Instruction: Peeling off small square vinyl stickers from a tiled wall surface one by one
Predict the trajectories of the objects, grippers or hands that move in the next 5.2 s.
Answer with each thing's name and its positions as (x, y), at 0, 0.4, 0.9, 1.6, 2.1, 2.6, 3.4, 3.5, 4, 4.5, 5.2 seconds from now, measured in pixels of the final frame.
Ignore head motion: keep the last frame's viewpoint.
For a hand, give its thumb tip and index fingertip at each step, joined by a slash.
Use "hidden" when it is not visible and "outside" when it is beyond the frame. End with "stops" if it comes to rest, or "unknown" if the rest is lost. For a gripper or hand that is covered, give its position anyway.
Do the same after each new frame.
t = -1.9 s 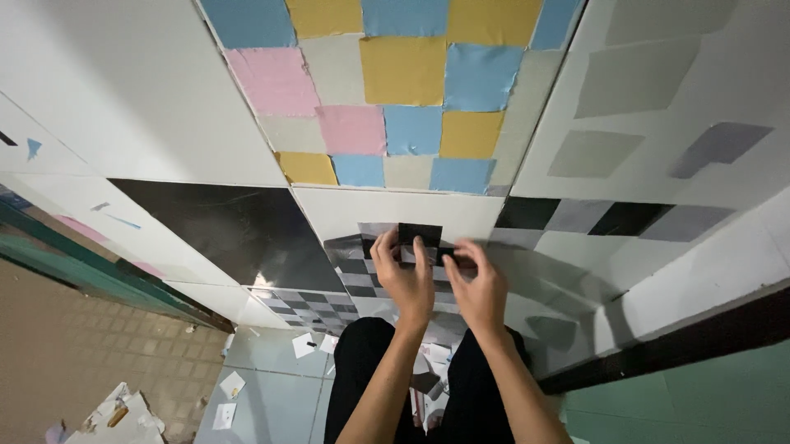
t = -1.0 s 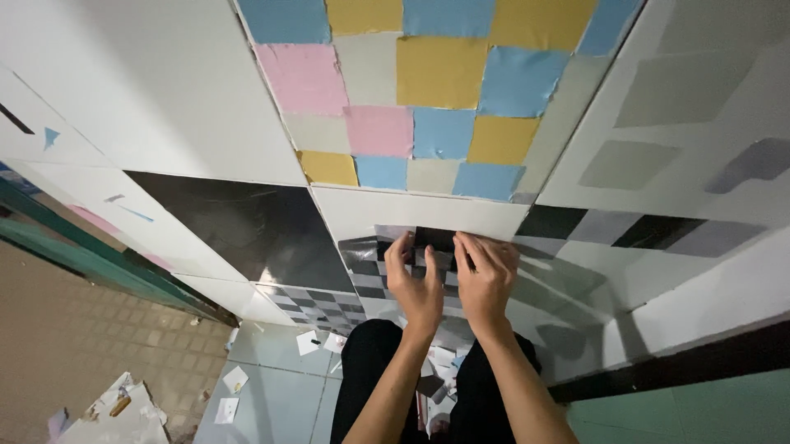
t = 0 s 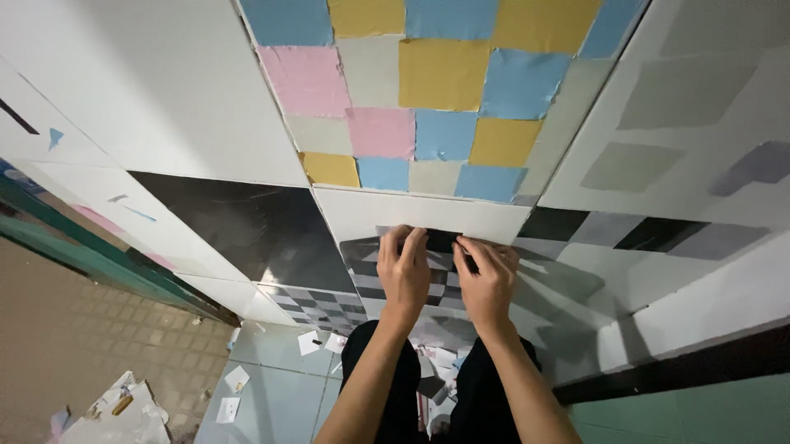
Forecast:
left hand: (419, 230)/(423, 232) (420, 243)/(412, 238) (422, 247)/(410, 238) (427, 254)/(411, 241) (419, 264)/(398, 248) (439, 269)/(416, 243) (437, 269)/(419, 244) (437, 266)/(421, 244) (435, 233)/(438, 243) stops
right hand: (457, 241)/(458, 233) (439, 232)/(438, 227) (425, 231)/(430, 237) (449, 246)/(455, 245) (456, 263)/(466, 266) (457, 259)/(465, 264) (454, 259)/(465, 263) (452, 258)/(463, 259) (459, 236)/(463, 231) stops

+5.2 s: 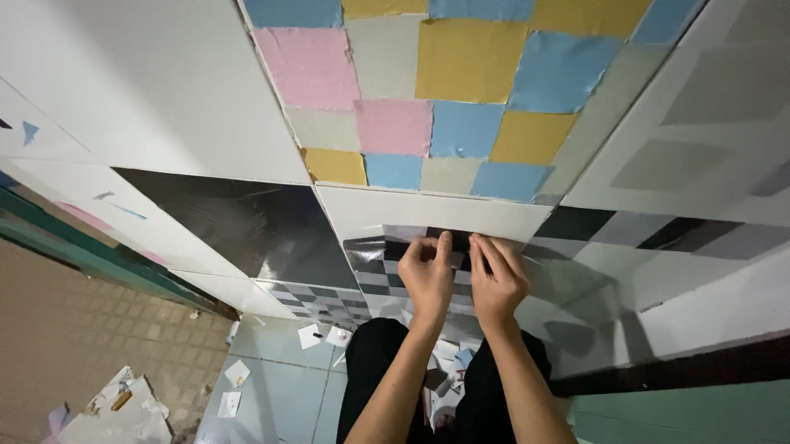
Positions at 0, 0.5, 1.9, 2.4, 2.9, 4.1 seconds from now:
right hand: (476, 236)/(475, 233) (477, 238)/(476, 233) (468, 239)/(477, 231) (470, 238)/(471, 234) (470, 235)/(473, 235) (461, 269)/(465, 261)

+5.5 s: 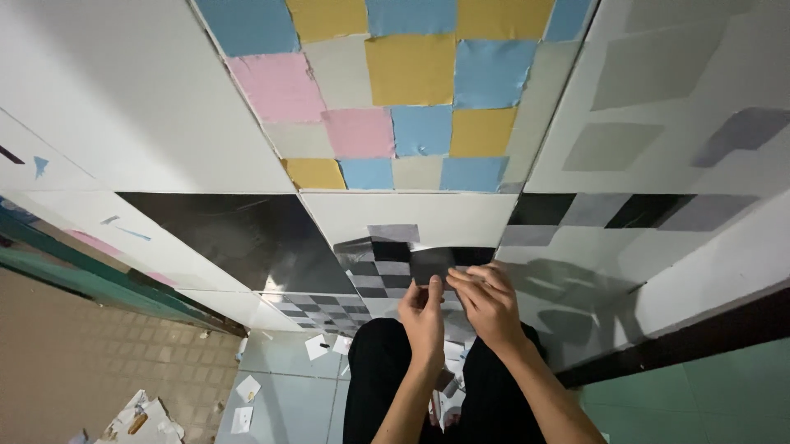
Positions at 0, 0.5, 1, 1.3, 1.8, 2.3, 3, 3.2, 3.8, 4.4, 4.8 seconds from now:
black square vinyl sticker: (431, 264) (429, 268) (430, 275) (430, 281) (445, 284) (432, 286) (413, 304) (437, 311) (562, 312) (562, 278) (571, 260)
left hand: (436, 280)/(443, 292) (437, 284)/(441, 288) (428, 276)/(419, 265) (420, 267)/(413, 269) (425, 270)/(427, 270) (423, 270)/(425, 270) (395, 290)/(404, 273) (406, 311)/(418, 280) (522, 309)/(580, 299) (560, 271)/(545, 277) (584, 249)/(564, 249)
right hand: (454, 279)/(443, 276) (452, 288)/(443, 288) (441, 300)/(439, 302) (444, 303)/(436, 300) (467, 265)/(476, 264) (439, 271)/(443, 271) (423, 287)/(430, 285) (458, 303)/(462, 302) (583, 298)/(576, 295) (625, 283)/(628, 262) (599, 247)/(598, 250)

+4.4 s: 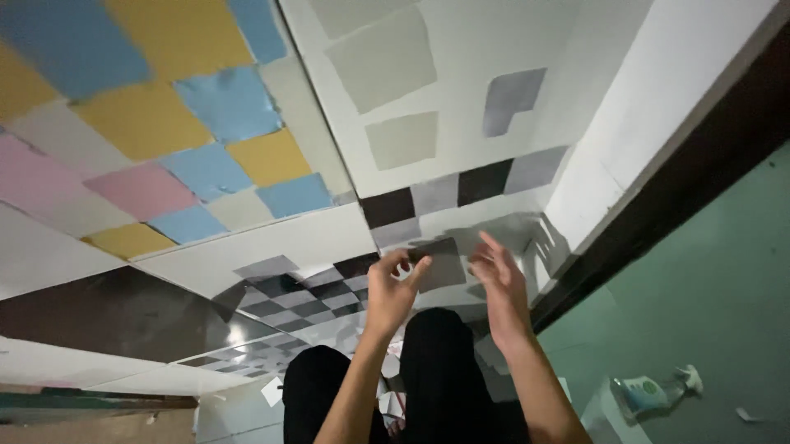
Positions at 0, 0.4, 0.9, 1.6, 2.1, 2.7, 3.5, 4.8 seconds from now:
black square vinyl sticker: (438, 264) (441, 244) (438, 229) (438, 229) (442, 229) (442, 225) stops
left hand: (428, 260)/(417, 271) (438, 235)/(425, 239) (419, 221)/(418, 228) (422, 218)/(421, 224) (431, 216)/(422, 230) (427, 214)/(420, 230) (428, 231)/(421, 237) (421, 239)/(415, 243)
right hand: (477, 258)/(486, 234) (454, 228)/(460, 229) (448, 220)/(458, 219) (448, 213)/(455, 214) (446, 211)/(454, 214) (438, 214)/(465, 218) (450, 214)/(469, 223) (447, 229)/(466, 232)

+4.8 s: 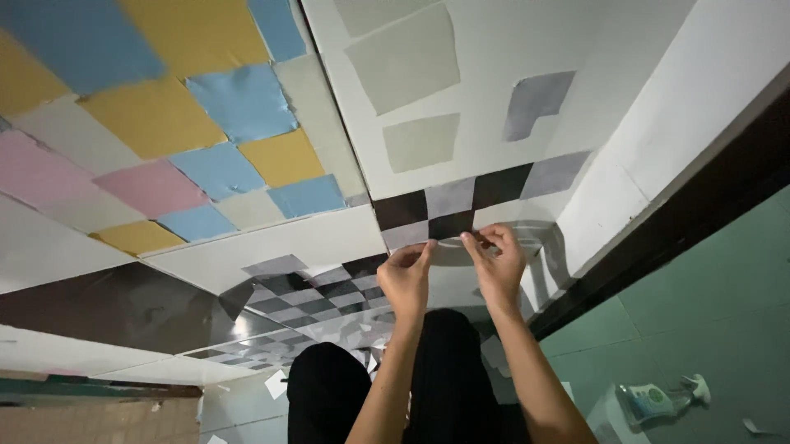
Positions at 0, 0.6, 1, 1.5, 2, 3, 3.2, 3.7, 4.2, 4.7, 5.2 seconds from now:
left hand: (434, 243)/(427, 247) (430, 239)/(419, 251) (438, 241)/(421, 253) (435, 240)/(422, 251) (301, 322)/(259, 325) (229, 301)/(220, 297) (240, 301)/(219, 289) (234, 303)/(229, 298) (246, 297)/(224, 281) (251, 290)/(233, 280) (250, 288)/(243, 293)
right hand: (460, 233)/(480, 237) (461, 235)/(480, 236) (452, 236)/(481, 236) (465, 232)/(491, 241) (444, 267)/(459, 273) (402, 312)/(410, 315) (383, 326)/(394, 324) (300, 303)/(307, 278) (272, 301)/(265, 282) (259, 285)/(246, 274) (270, 281)/(251, 279)

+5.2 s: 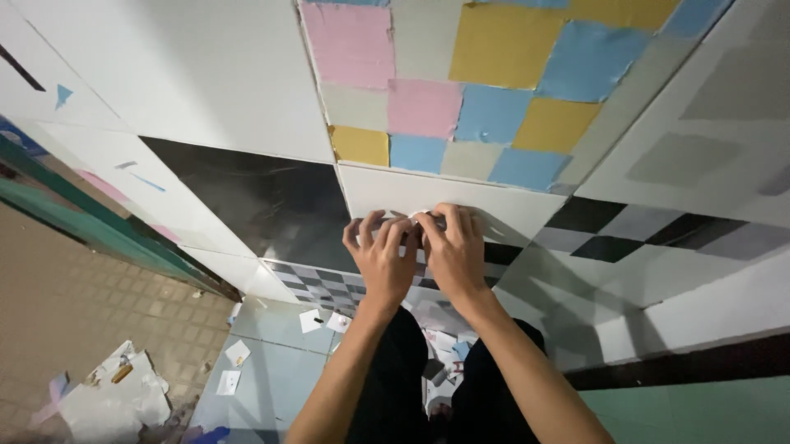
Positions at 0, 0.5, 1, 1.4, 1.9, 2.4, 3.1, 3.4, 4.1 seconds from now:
gray square vinyl sticker: (413, 220) (420, 229) (440, 243) (507, 259) (629, 277) (635, 258) (635, 251) (637, 253) (621, 273)
left hand: (412, 226)/(411, 228) (390, 232)/(388, 215) (423, 257)/(405, 230) (513, 267)/(514, 268) (634, 279)/(622, 266) (637, 257)/(634, 256) (637, 254)/(631, 252) (640, 258)/(636, 256) (645, 271)/(639, 266)
right hand: (430, 228)/(420, 219) (437, 235)/(428, 239) (454, 240)/(455, 247) (521, 262)/(536, 241) (674, 287)/(673, 289) (686, 270)/(683, 270) (686, 262)/(689, 262) (685, 262)/(690, 263) (667, 275)/(658, 270)

